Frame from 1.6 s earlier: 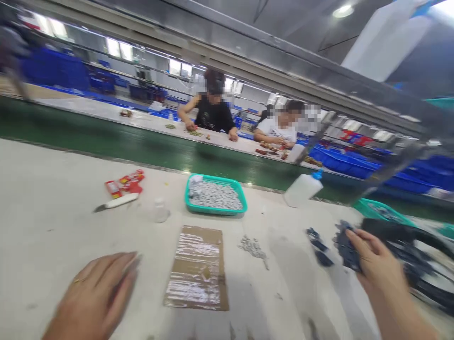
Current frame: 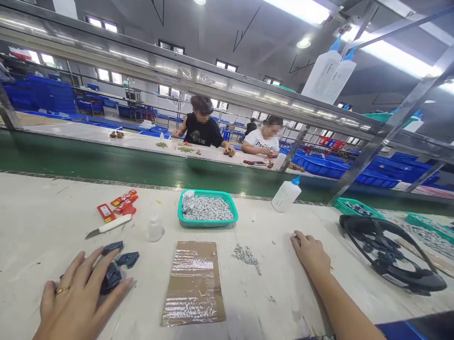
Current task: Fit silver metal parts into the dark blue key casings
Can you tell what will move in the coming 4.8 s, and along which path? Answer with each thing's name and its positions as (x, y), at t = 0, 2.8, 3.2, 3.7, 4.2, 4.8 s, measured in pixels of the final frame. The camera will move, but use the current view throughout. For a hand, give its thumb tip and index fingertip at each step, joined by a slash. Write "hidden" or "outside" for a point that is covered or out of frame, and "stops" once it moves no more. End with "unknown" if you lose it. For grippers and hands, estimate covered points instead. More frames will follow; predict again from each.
left hand: (118, 272)/(115, 253) outside outside outside outside outside
right hand: (292, 237)/(295, 232) outside outside outside outside outside

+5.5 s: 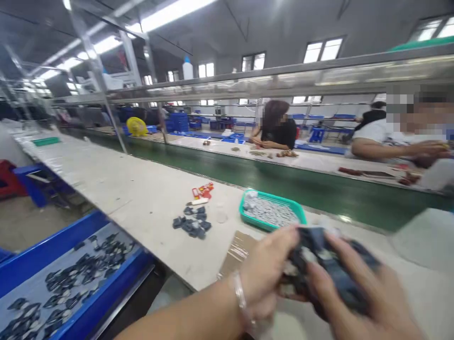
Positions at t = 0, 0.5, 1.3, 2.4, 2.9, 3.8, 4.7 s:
large bunch of dark blue key casings: (323, 269) (183, 222) (188, 222) (191, 217) stops
small clear glue bottle: (221, 213) (221, 213) (221, 213) (226, 210) (234, 216) stops
left hand: (299, 228)/(311, 233) (167, 212)/(176, 210) (191, 242)/(182, 214) (209, 243)/(211, 240) (199, 241)/(205, 238) (216, 265)/(220, 252) (219, 280)/(220, 267)
right hand: (313, 264)/(325, 235) (172, 227)/(179, 212) (207, 214)/(218, 213) (217, 207)/(222, 206) (229, 218)/(234, 208) (289, 259)/(289, 273) (291, 288)/(293, 288)

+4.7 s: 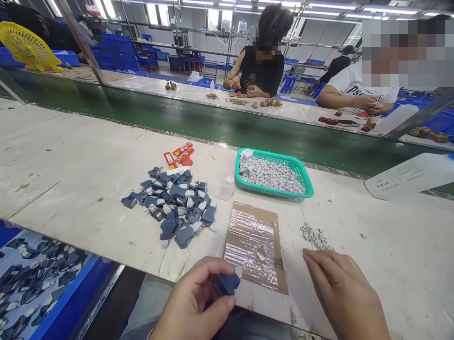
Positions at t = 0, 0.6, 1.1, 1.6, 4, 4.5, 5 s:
dark blue key casing: (227, 281) (225, 302) (216, 294) (209, 288) (203, 332) (135, 248) (97, 200)
small silver metal part: hidden hidden (306, 258) (268, 261) hidden hidden hidden
left hand: (236, 297)/(233, 272) (223, 287)/(232, 266) unknown
right hand: (310, 260)/(306, 254) (316, 262)/(309, 266) (314, 258)/(311, 264) (275, 264)/(269, 265) unknown

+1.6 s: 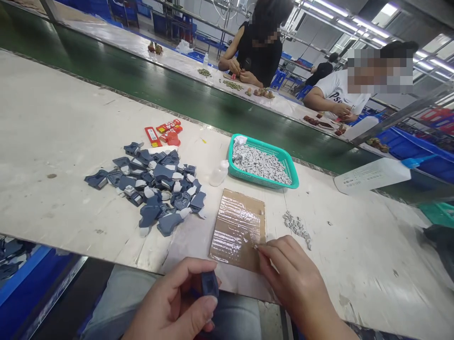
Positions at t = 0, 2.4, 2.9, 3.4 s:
dark blue key casing: (209, 286) outside (107, 242) (40, 174)
left hand: (211, 289)/(215, 268) (214, 325)/(226, 301) unknown

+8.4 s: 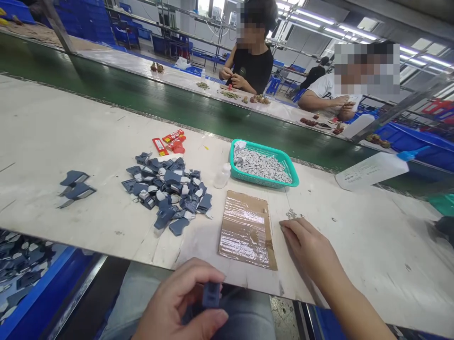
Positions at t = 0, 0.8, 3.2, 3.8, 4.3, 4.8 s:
dark blue key casing: (211, 295) (222, 292) hidden (86, 197) stops
dark blue key casing: (164, 218) (164, 218) (164, 218) (161, 214) (178, 241) (229, 309)
right hand: (287, 226)/(282, 227) (292, 234)/(289, 237) (314, 238)/(311, 240) (298, 250)/(295, 251) (299, 253)/(295, 250) (305, 255)/(300, 257)

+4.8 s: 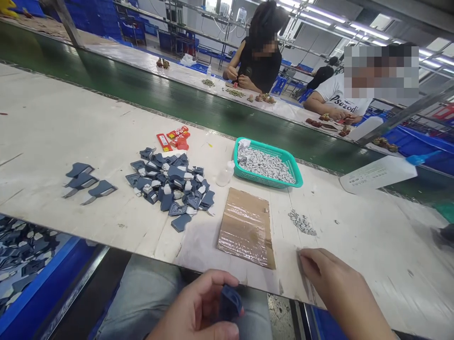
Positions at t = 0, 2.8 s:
dark blue key casing: (230, 304) (100, 192)
left hand: (240, 328)/(238, 285) (147, 211)/(142, 202)

